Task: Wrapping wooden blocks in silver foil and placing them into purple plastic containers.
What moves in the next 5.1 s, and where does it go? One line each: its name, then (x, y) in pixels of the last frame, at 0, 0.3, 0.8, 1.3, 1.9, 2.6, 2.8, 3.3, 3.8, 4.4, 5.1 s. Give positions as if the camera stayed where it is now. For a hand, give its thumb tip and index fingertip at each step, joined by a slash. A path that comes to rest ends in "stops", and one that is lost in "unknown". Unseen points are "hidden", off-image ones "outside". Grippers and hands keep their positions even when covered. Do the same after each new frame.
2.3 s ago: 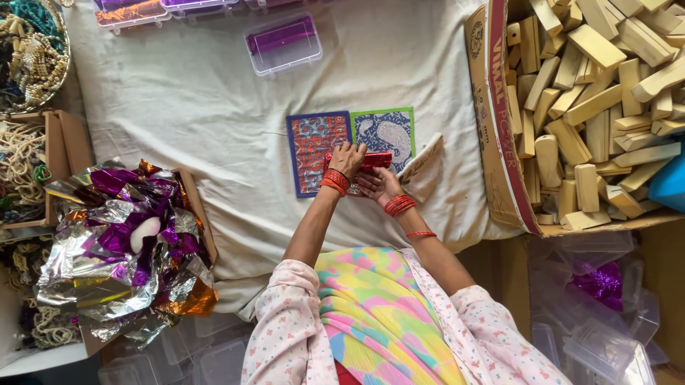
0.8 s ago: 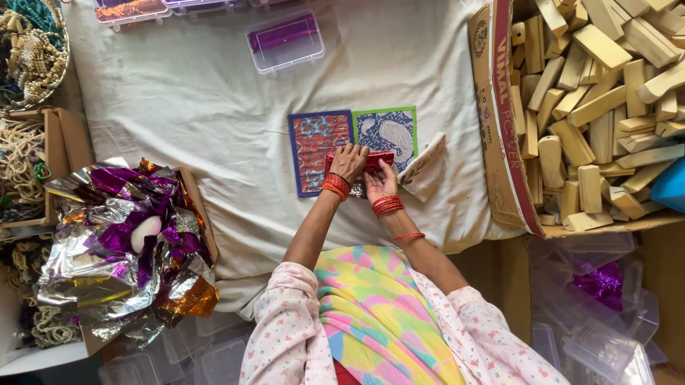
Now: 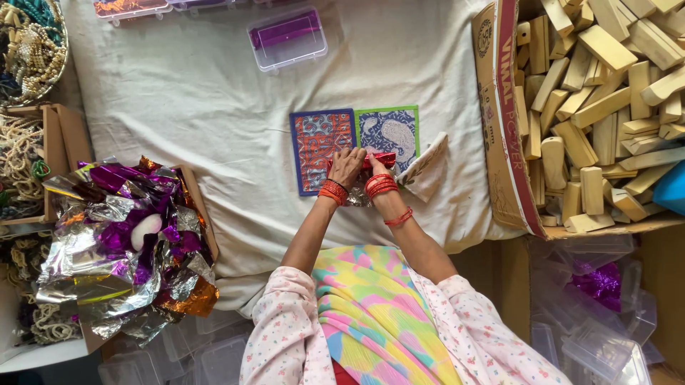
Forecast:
red foil-wrapped block: (363, 163) (365, 163) (366, 166) (367, 165) (365, 168) (365, 171) (365, 172) (364, 174) (365, 178) (362, 182) (365, 191)
left hand: (359, 166)/(363, 155) (361, 170)/(364, 155) (360, 173)/(365, 158) (354, 171)/(362, 157) (364, 173)/(362, 159) (361, 169)/(365, 159) (365, 179)/(364, 159) (361, 171)/(362, 160) (358, 174)/(361, 163) (360, 178)/(363, 164) (359, 194)/(362, 188)
right hand: (372, 153)/(366, 156) (375, 152)/(366, 158) (372, 154)/(372, 161) (372, 157)/(372, 157) (377, 161)/(374, 151) (372, 172)/(369, 163) (371, 174)/(370, 166) (375, 173)/(370, 165) (374, 173)/(370, 159) (374, 182)/(369, 172) (370, 201)/(370, 181)

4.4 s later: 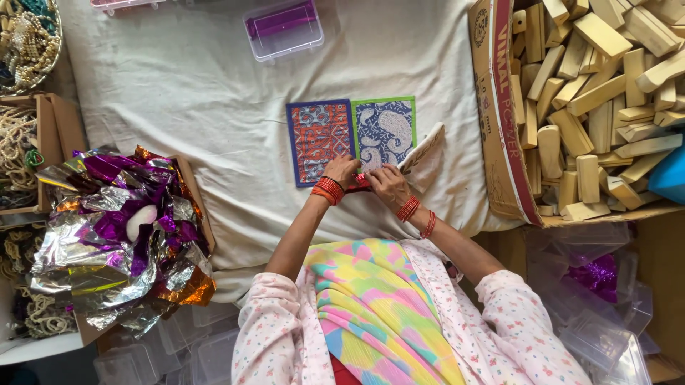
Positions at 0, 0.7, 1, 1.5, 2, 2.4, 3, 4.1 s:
red foil-wrapped block: (360, 182) (362, 191) (362, 193) (360, 195) (360, 186) (339, 175) (324, 190) (346, 143)
clear lidded plastic container with purple contents: (284, 29) (284, 29) (284, 29) (284, 29) (284, 29) (284, 29) (284, 19) (353, 107)
left hand: (357, 178)/(360, 164) (356, 194)/(360, 187) (356, 195)/(360, 185) (358, 207)/(359, 183) (356, 199)/(352, 182) (342, 189)/(336, 177) (328, 197)/(325, 187) (342, 149)/(344, 149)
right hand: (371, 181)/(367, 172) (367, 200)/(367, 180) (371, 204)/(365, 181) (370, 205)/(365, 183) (367, 195)/(359, 173) (333, 84)/(326, 65) (314, 34)/(313, 26) (375, 88)/(379, 71)

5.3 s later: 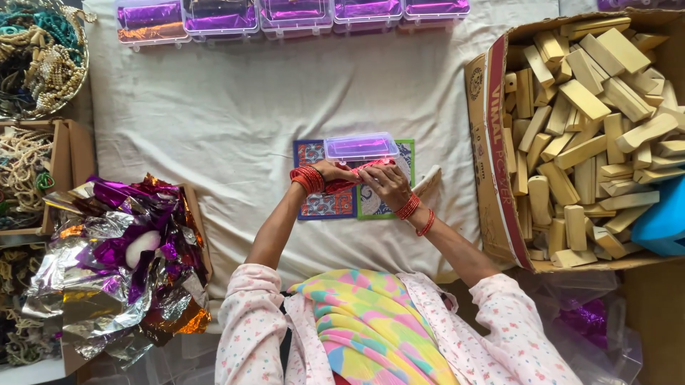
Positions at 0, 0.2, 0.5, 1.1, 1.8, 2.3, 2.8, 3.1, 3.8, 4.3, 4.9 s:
clear lidded plastic container with purple contents: (362, 156) (362, 156) (362, 156) (359, 153) (355, 152) (356, 153) (355, 153) (355, 154) (355, 157) (346, 166) (348, 168)
left hand: (357, 177)/(354, 178) (358, 183)/(353, 183) (348, 181)/(339, 173) (333, 171)/(333, 164) (330, 168)/(331, 163) (327, 168)/(326, 163) (333, 172)/(328, 166) (332, 174)/(331, 168) (330, 186)/(333, 173) (312, 200)/(312, 190) (329, 183)/(319, 180)
right hand: (370, 179)/(360, 169) (370, 185)/(361, 174) (367, 181)/(365, 172) (368, 159)/(360, 159) (363, 165)/(360, 150) (360, 162)/(358, 152) (361, 162)/(355, 155) (357, 173)/(351, 161) (357, 192)/(352, 172) (356, 197)/(348, 174) (375, 181)/(376, 161)

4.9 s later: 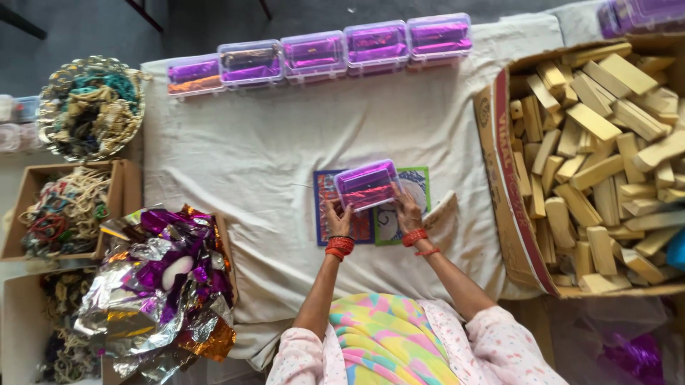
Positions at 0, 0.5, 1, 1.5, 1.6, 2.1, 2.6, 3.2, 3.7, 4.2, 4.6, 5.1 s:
red foil-wrapped block: (370, 195) (355, 194) (268, 168) (183, 96) (190, 90) (208, 75) stops
clear lidded plastic container with purple contents: (367, 185) (354, 184) (264, 161) (179, 90) (187, 84) (208, 67) stops
left hand: (351, 202)/(342, 200) (340, 203)/(327, 201) (255, 178)/(254, 184) (176, 106)/(168, 112) (181, 100)/(172, 108) (189, 92)/(182, 90) (189, 96)/(183, 87) (298, 149)/(286, 139) (370, 236)/(369, 215) (364, 243)/(364, 218) (376, 220)/(367, 216) (382, 220)/(375, 216)
right hand: (395, 200)/(394, 181) (377, 200)/(376, 189) (359, 208)/(364, 184) (370, 211)/(370, 190) (372, 212)/(371, 192) (375, 212)/(374, 192) (377, 212)/(375, 192) (373, 211)/(371, 190) (368, 200)/(369, 178) (406, 241)/(402, 226) (566, 214)/(568, 200) (551, 188)/(535, 159)

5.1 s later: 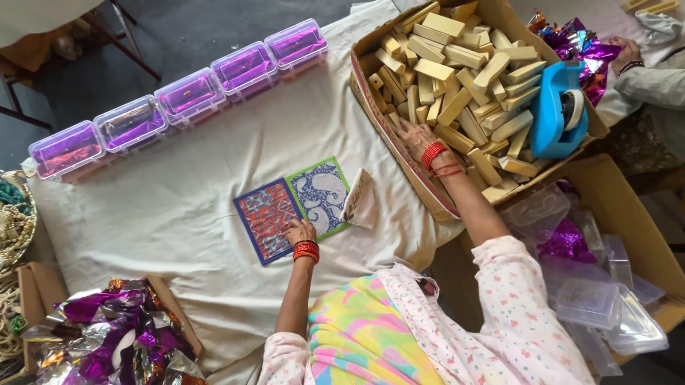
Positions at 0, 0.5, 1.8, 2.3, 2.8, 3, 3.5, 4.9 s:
folded off-white cloth: (360, 201) (360, 201) (369, 199) (372, 199) (331, 233) (314, 242) (303, 232) (252, 271)
pale wooden block: hidden (406, 131) (287, 203) (287, 203) (287, 203) (287, 203) (287, 203) (296, 206)
left hand: (304, 224)/(297, 223) (302, 227)/(297, 224) (311, 258)/(305, 251) (314, 259)/(310, 250) (300, 232)/(312, 227) (278, 231)/(306, 214) (292, 228)/(311, 215) (234, 273)/(246, 257)
right hand: (415, 141)/(393, 123) (414, 135)/(409, 126) (375, 197)/(349, 185) (369, 193)/(362, 195) (335, 221)/(328, 219) (315, 226)/(309, 222) (302, 219)/(302, 198) (305, 196)/(287, 179)

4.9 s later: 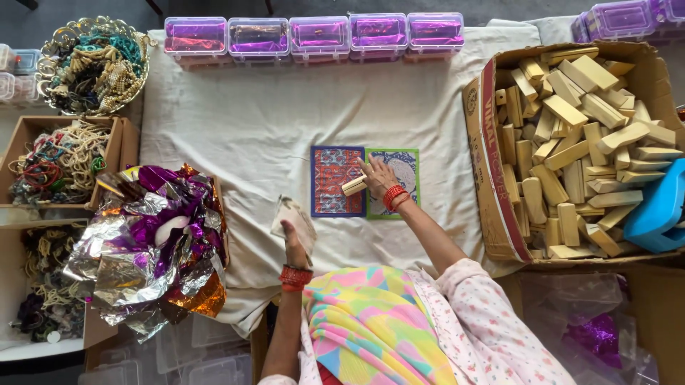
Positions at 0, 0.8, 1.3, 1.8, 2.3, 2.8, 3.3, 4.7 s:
folded off-white cloth: (295, 226) (319, 227) (332, 186) (344, 176) (343, 183) (350, 189) (366, 191) (352, 179)
pale wooden block: (355, 185) (385, 173) (348, 201) (366, 195) (364, 191) (365, 178) (381, 177) (374, 191)
left hand: (282, 221)/(293, 210) (302, 218)/(322, 206) (317, 187)/(343, 175) (337, 178)/(360, 164) (330, 186)/(357, 170) (339, 185)/(367, 171) (356, 189)/(384, 176) (343, 181)/(370, 171)
right hand: (366, 180)/(358, 157) (386, 183)/(390, 170) (352, 214)/(358, 198) (370, 207)/(377, 181) (371, 205)/(372, 182) (372, 197)/(373, 172) (386, 198)/(390, 174) (378, 213)/(378, 193)

